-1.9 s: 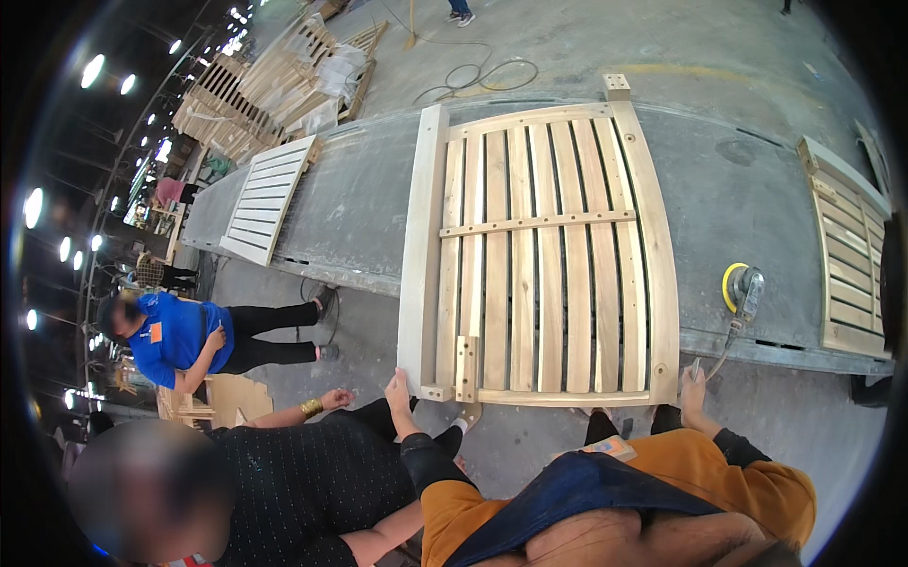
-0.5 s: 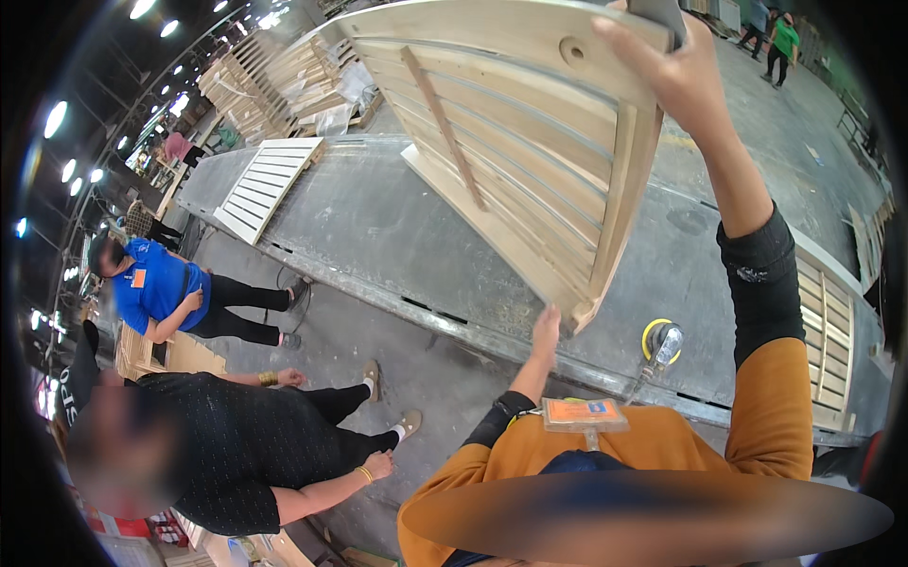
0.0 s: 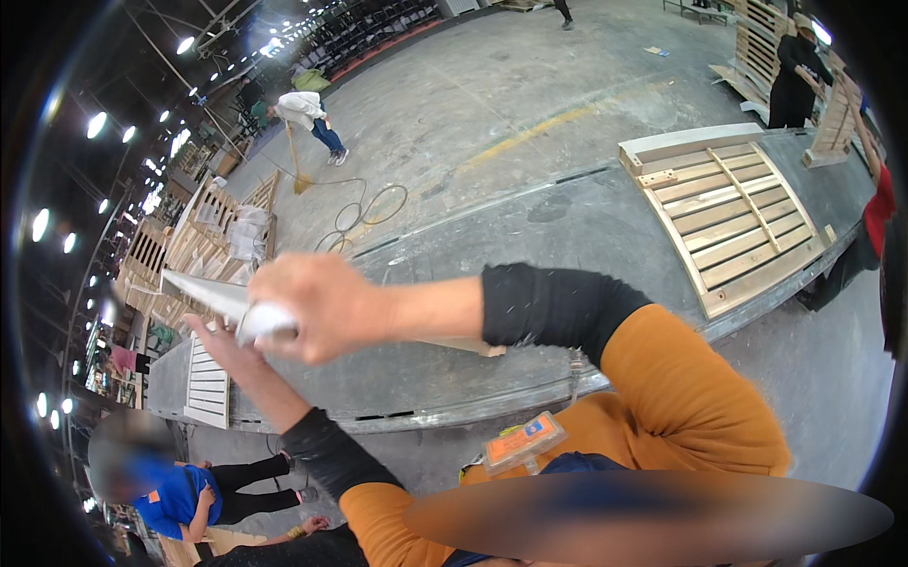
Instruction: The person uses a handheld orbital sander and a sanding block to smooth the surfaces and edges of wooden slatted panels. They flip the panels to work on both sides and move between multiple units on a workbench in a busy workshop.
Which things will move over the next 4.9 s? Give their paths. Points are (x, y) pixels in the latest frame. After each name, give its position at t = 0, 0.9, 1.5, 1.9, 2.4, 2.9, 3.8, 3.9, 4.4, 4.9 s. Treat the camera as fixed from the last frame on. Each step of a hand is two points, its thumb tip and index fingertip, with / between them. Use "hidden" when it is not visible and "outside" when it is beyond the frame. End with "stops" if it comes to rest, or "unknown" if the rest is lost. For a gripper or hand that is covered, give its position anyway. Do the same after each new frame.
wooden slatted panel with one white side: (234, 301) (345, 419) (357, 364) (356, 349) (364, 345) (366, 335) stops
orbital sander with yellow pad: (578, 329) (578, 329) (578, 329) (578, 329) (578, 329) (578, 329) (574, 328) (583, 325) (691, 256) (695, 287)
folded gray sandpaper: (265, 322) (495, 395) (478, 305) (468, 380) (480, 391) (654, 402) (743, 399) (743, 406) (798, 350) (801, 335)
left hand: (189, 316)/(216, 301) (272, 505)/(286, 487) (351, 448)/(353, 442) (362, 433)/(368, 430) (369, 423)/(371, 425) (437, 397)/(410, 398) (574, 332)/(547, 305) (579, 330)/(557, 298) (689, 261)/(683, 231) (689, 293)/(680, 264)
right hand: (270, 344)/(258, 304) (471, 370)/(469, 378) (464, 299)/(461, 308) (453, 378)/(457, 379) (462, 385)/(463, 387) (644, 388)/(638, 390) (740, 387)/(735, 388) (744, 390)/(738, 390) (793, 343)/(788, 344) (796, 332)/(790, 333)

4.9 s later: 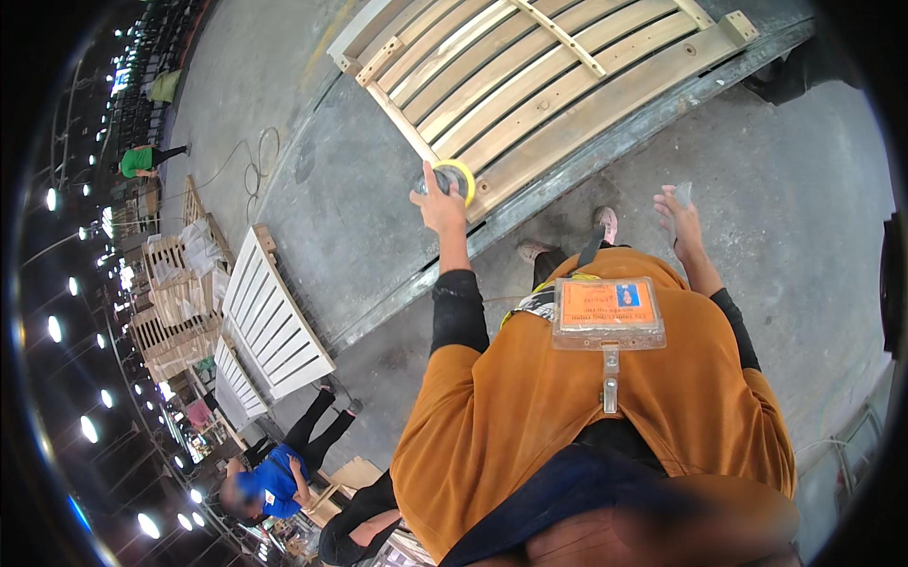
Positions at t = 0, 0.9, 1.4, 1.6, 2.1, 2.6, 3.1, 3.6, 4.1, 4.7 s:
orbital sander with yellow pad: (447, 184) (514, 137) (566, 104) (577, 97) (575, 114) (479, 135) (514, 50) (488, 27) (445, 0) (402, 82)
folded gray sandpaper: (682, 196) (679, 185) (686, 210) (678, 202) (679, 195) (685, 172) (660, 81) (594, 16) (598, 20) (601, 18)
left hand: (452, 186)/(422, 163) (524, 145)/(502, 110) (569, 111)/(558, 68) (585, 110)/(577, 66) (587, 127)/(580, 80) (491, 139)/(462, 108) (526, 59)/(502, 24) (496, 39)/(463, 12) (454, 4)/outside (407, 85)/(361, 88)
right hand: (667, 194)/(664, 188) (663, 187)/(660, 184) (675, 205)/(672, 202) (664, 204)/(662, 201) (665, 190)/(661, 189) (671, 168)/(669, 167) (653, 86)/(653, 65) (605, 25)/outside stops

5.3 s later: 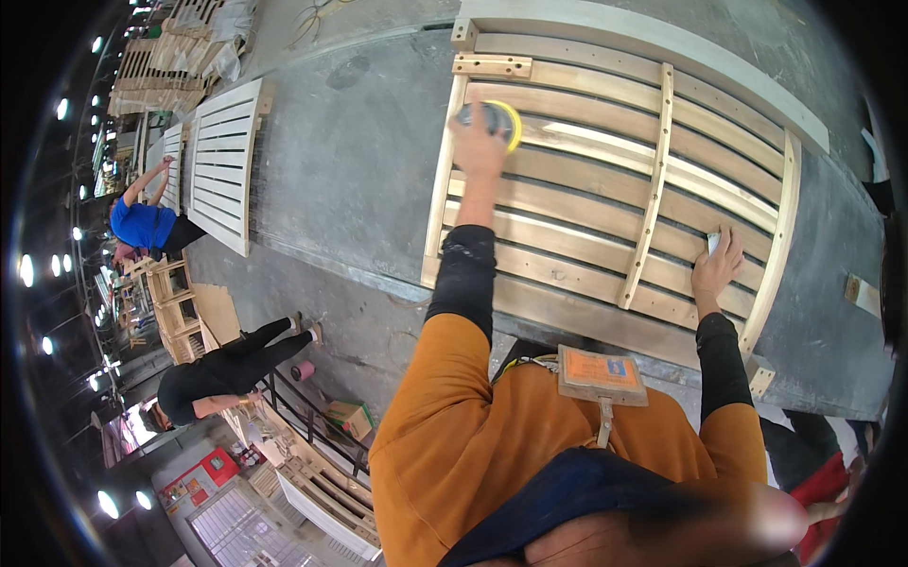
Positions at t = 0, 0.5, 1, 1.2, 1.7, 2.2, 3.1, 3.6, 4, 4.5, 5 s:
orbital sander with yellow pad: (490, 125) (447, 105) (450, 118) (437, 104) (527, 143) (441, 162) (456, 197) (577, 201) (586, 178) (558, 230) (607, 327)
folded gray sandpaper: (714, 242) (716, 242) (716, 243) (716, 242) (720, 242) (720, 239) (711, 230) (705, 228) (767, 316) (721, 314) (765, 334)
left hand: (502, 133)/(469, 89) (454, 105)/(421, 70) (454, 121)/(426, 84) (443, 99)/(414, 69) (537, 154)/(537, 111) (450, 168)/(421, 132) (462, 200)/(431, 164) (578, 213)/(582, 165) (592, 188)/(586, 138) (559, 236)/(546, 190) (600, 339)/(616, 305)
right hand: (713, 251)/(725, 225) (714, 249)/(726, 225) (714, 250)/(727, 225) (716, 249)/(727, 225) (716, 247)/(728, 223) (714, 241)/(728, 224) (705, 235)/(722, 218) (707, 240)/(718, 218) (765, 323)/(780, 307) (717, 317)/(736, 303) (762, 337)/(770, 331)

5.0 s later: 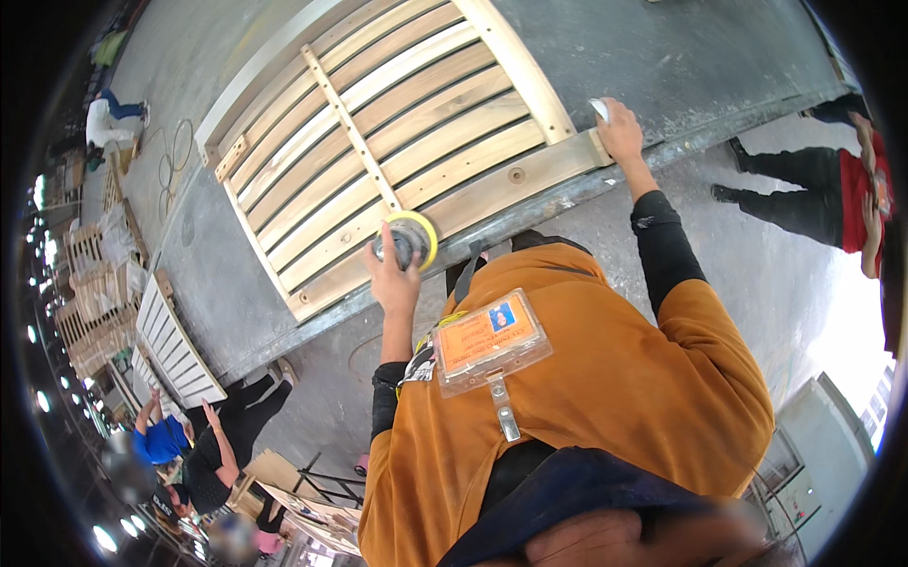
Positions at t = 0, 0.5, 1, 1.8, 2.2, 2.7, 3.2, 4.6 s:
orbital sander with yellow pad: (404, 241) (504, 118) (510, 102) (527, 128) (546, 151) (544, 160) (588, 113) (611, 119)
folded gray sandpaper: (599, 109) (698, 171) (759, 371) (752, 378) (818, 284) (648, 127) (618, 156) hidden
left hand: (417, 254)/(386, 220) (515, 129)/(515, 88) (519, 114)/(523, 72) (537, 141)/(551, 104) (548, 167)/(569, 132) (553, 178)/(552, 132) (592, 131)/(572, 71) (609, 125)/(629, 89)
right hand: (598, 114)/(602, 101) (665, 145)/(701, 135) (684, 497)/(827, 403) (660, 513)/(825, 440) unknown

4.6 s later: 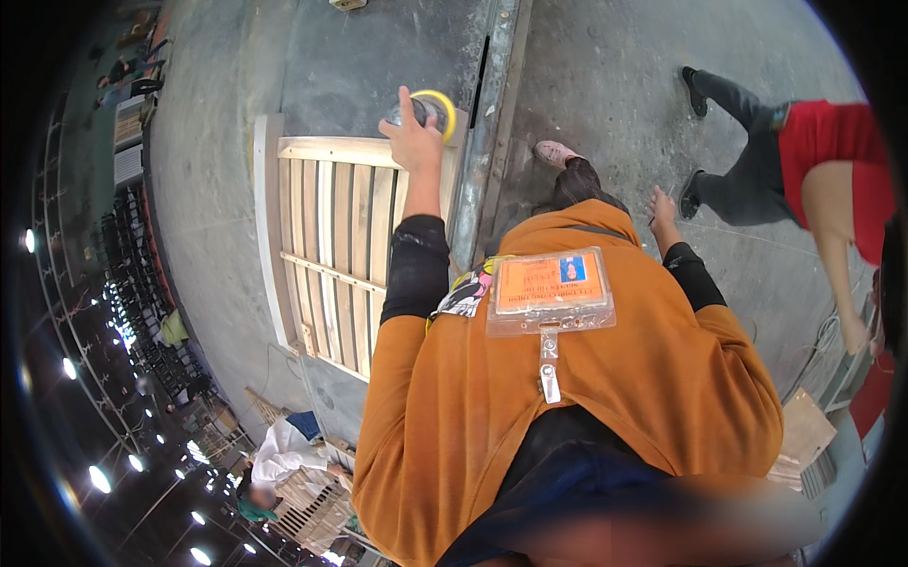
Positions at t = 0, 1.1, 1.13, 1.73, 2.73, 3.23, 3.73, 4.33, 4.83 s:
orbital sander with yellow pad: (424, 115) (425, 194) (421, 202) (371, 263) (474, 236) (487, 250) (519, 258) (503, 230) (435, 196)
folded gray sandpaper: hidden (471, 103) (466, 108) (451, 117) (434, 127) (438, 77) (461, 117) (435, 92) (511, 17)
left hand: (431, 118)/(402, 87) (440, 197)/(391, 194) (433, 202)/(385, 208) (381, 255)/(376, 311) (485, 223)/(452, 267) (500, 240)/(466, 280) (529, 244)/(502, 292) (510, 219)/(480, 262) (441, 190)/(402, 199)
right hand: (652, 184)/(652, 189) (475, 124)/(453, 97) (473, 128)/(447, 101) (466, 133)/(430, 121) (456, 130)/(422, 136) (447, 93)/(425, 85) (463, 121)/(448, 125) (441, 97)/(419, 97) (480, 8)/(481, 25)

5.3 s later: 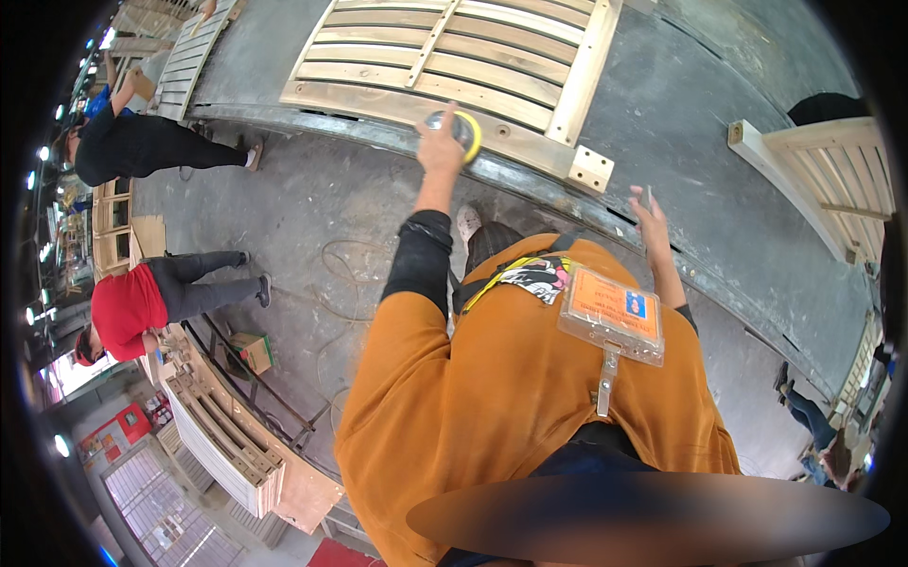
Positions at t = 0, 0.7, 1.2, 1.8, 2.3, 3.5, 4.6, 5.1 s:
orbital sander with yellow pad: (453, 135) (399, 120) (437, 134) (447, 102) (442, 91) (495, 36) (581, 3) (601, 7)
folded gray sandpaper: (650, 198) (617, 167) (604, 155) (602, 157) (616, 162) (596, 164) (577, 163) (575, 162)
left hand: (456, 137)/(446, 103) (400, 130)/(394, 94) (433, 153)/(451, 118) (453, 118)/(451, 74) (457, 101)/(444, 61) (504, 46)/(507, 10) (588, 8)/outside (608, 11)/outside
right hand: (635, 206)/(635, 189) (608, 167)/(617, 156) (605, 163)/(611, 155) (604, 162)/(608, 154) (613, 164)/(618, 155) (596, 171)/(601, 163) (577, 174)/(585, 163) (578, 173)/(584, 160)

